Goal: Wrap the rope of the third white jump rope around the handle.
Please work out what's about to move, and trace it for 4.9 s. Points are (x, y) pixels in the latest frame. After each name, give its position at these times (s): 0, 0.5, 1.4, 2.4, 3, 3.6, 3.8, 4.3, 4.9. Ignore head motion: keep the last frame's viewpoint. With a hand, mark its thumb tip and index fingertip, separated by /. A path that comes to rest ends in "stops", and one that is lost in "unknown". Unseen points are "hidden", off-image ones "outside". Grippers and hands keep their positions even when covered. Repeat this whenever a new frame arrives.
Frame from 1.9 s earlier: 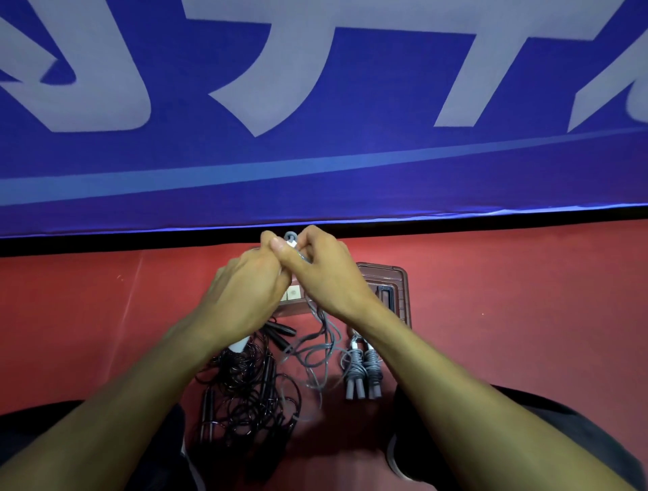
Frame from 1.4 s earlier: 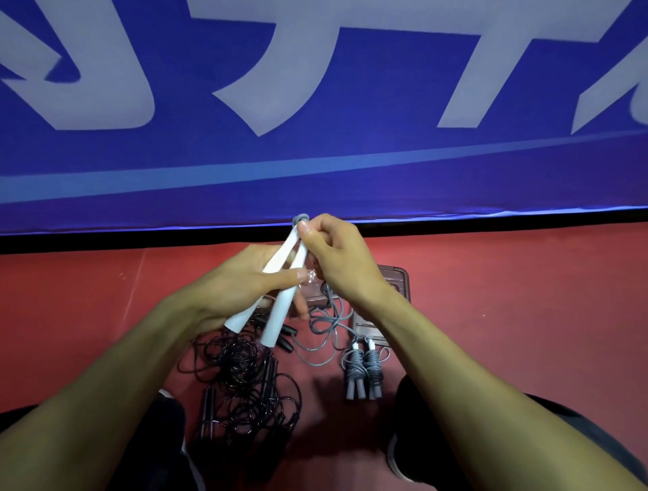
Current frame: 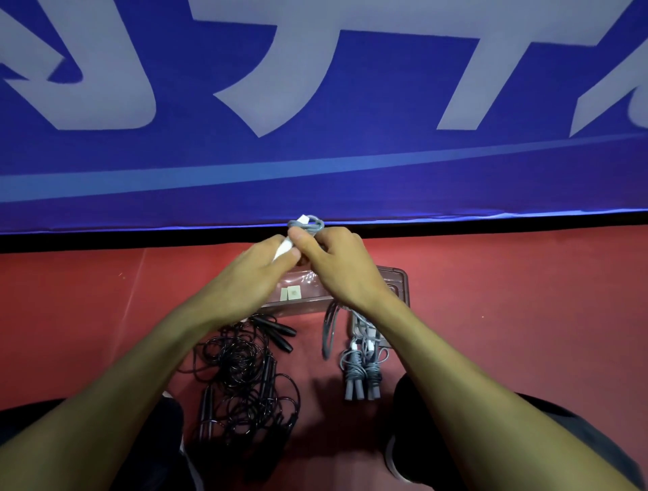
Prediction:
left hand: (302, 243)/(312, 255) (304, 251)/(289, 258) (295, 246)/(304, 254) (305, 258)/(289, 253) (297, 256)/(286, 250) (297, 244)/(292, 250) (300, 249)/(275, 251) (303, 237)/(298, 247) (310, 259)/(289, 240)
right hand: (292, 227)/(314, 269) (297, 224)/(319, 270) (295, 226)/(306, 259) (280, 243)/(316, 273) (288, 230)/(319, 267) (295, 220)/(317, 263) (297, 220)/(316, 270) (293, 218)/(313, 264) (299, 219)/(317, 275)

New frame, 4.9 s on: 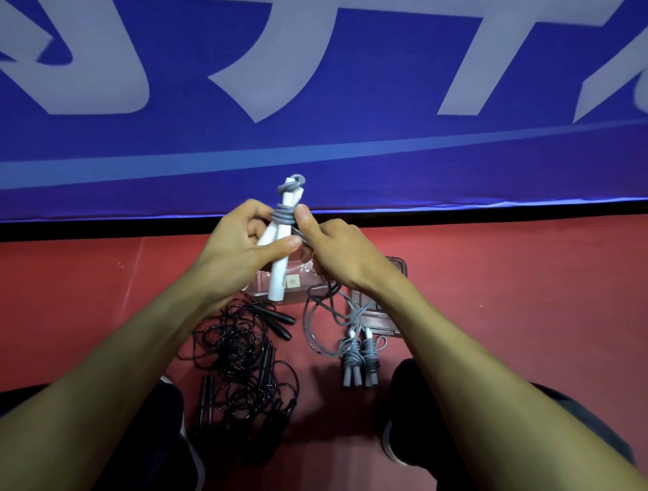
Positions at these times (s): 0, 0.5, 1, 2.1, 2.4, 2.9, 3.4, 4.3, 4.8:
white-handled jump rope with gray cord: (280, 229) (266, 233) (281, 233) (271, 228) (269, 232) (271, 235) (276, 235) (264, 231) (272, 237)
left hand: (305, 244)/(285, 225) (290, 234)/(281, 224) (292, 229)/(298, 230) (282, 223)/(295, 217) (299, 239)/(282, 219) (292, 211)/(302, 217) (301, 238)/(299, 225) (265, 211)/(283, 215) (308, 247)/(293, 225)
right hand: (295, 204)/(313, 261) (289, 203)/(314, 256) (293, 202)/(317, 255) (296, 205)/(327, 256) (292, 207)/(316, 264) (293, 204)/(321, 256) (292, 206)/(320, 260) (301, 225)/(305, 255) (297, 247)/(305, 271)

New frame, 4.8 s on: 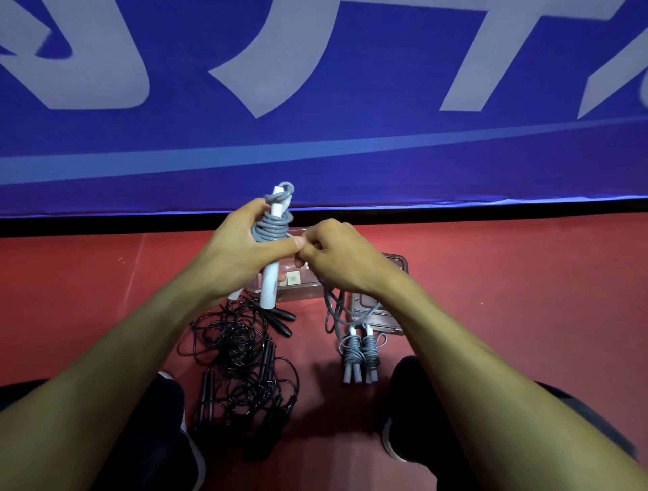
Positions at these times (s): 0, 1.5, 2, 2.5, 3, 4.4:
white-handled jump rope with gray cord: (272, 233) (259, 234) (272, 232) (283, 236) (273, 236) (262, 223)
left hand: (309, 243)/(293, 221) (289, 214)/(283, 223) (290, 224)/(285, 213) (284, 211)/(306, 219) (299, 234)/(279, 220) (289, 204)/(284, 210)
right hand: (298, 243)/(305, 268) (262, 250)/(313, 267) (278, 242)/(309, 266) (271, 251)/(304, 267) (269, 259)/(325, 270) (264, 243)/(304, 270)

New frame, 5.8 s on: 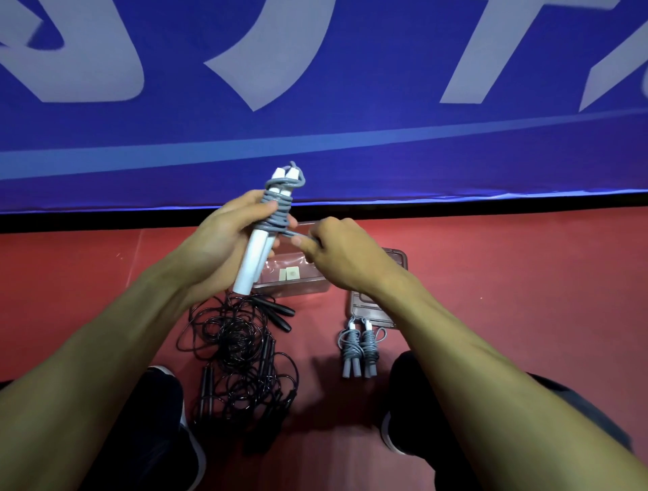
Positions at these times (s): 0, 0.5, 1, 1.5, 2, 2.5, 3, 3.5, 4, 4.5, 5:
white-handled jump rope with gray cord: (270, 222) (259, 221) (274, 215) (269, 217) (276, 218) (268, 217) (279, 222) (272, 223) (269, 215) (262, 217) (259, 211)
left hand: (282, 205)/(289, 204) (296, 215)/(269, 203) (279, 209)/(295, 205) (301, 224)/(285, 211) (283, 212)/(295, 209) (307, 233)/(278, 205) (299, 229)/(300, 215) (304, 239)/(284, 206) (281, 221)/(289, 211) (302, 235)/(273, 205) (286, 233)/(276, 192)
right hand: (287, 234)/(316, 257) (277, 247)/(298, 271) (270, 229)/(314, 255) (271, 233)/(313, 268) (296, 240)/(311, 256) (298, 246)/(310, 256) (294, 245)/(319, 260) (293, 243)/(311, 255) (294, 241)/(310, 257) (287, 242)/(299, 264) (282, 239)/(298, 262)

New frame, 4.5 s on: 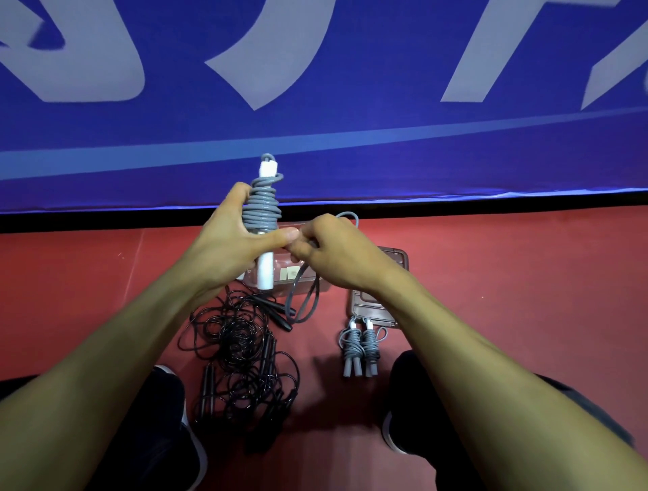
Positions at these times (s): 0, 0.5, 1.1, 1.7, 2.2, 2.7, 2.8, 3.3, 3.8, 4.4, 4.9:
white-handled jump rope with gray cord: (262, 216) (259, 210) (278, 216) (271, 216) (255, 207) (275, 210) (277, 210) (255, 205) (263, 210) (261, 213) (275, 224)
left hand: (303, 234)/(274, 204) (287, 232)/(277, 191) (300, 229)/(297, 215) (305, 240)/(275, 205) (290, 227)/(264, 200) (273, 200)/(291, 209) (281, 212)/(296, 210) (286, 211)/(265, 194) (292, 212)/(273, 200) (293, 228)/(263, 204) (297, 221)/(298, 214)
right hand: (288, 241)/(300, 263) (282, 238)/(299, 261) (286, 236)/(310, 257) (289, 243)/(295, 265) (281, 233)/(298, 259) (293, 229)/(306, 261) (294, 229)/(305, 260) (289, 244)/(300, 264) (290, 237)/(297, 260) (283, 242)/(294, 261) (290, 238)/(311, 258)

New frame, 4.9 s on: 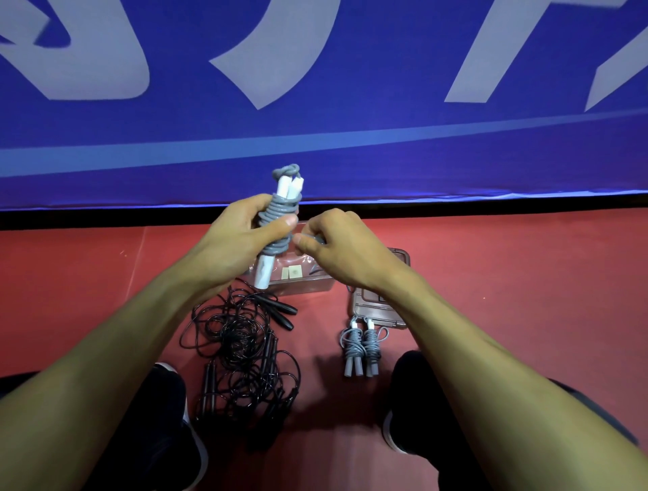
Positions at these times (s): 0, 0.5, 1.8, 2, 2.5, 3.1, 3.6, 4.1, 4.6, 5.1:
white-handled jump rope with gray cord: (278, 223) (278, 229) (276, 238) (275, 243) (284, 245) (268, 235) (265, 235) (263, 235) (267, 242) (269, 244)
left hand: (301, 220)/(302, 213) (293, 210)/(299, 213) (303, 228)/(302, 227) (310, 239)/(301, 216) (300, 225)/(312, 224) (301, 225)/(290, 208) (294, 226)/(282, 219) (293, 223)/(289, 207) (306, 228)/(283, 221) (292, 222)/(297, 220)
right hand: (294, 237)/(314, 257) (284, 243)/(307, 260) (290, 251)/(312, 265) (293, 250)/(313, 264) (299, 248)/(320, 258) (291, 236)/(302, 261) (293, 226)/(311, 255) (294, 231)/(307, 253) (295, 232)/(305, 255) (297, 227)/(308, 250)

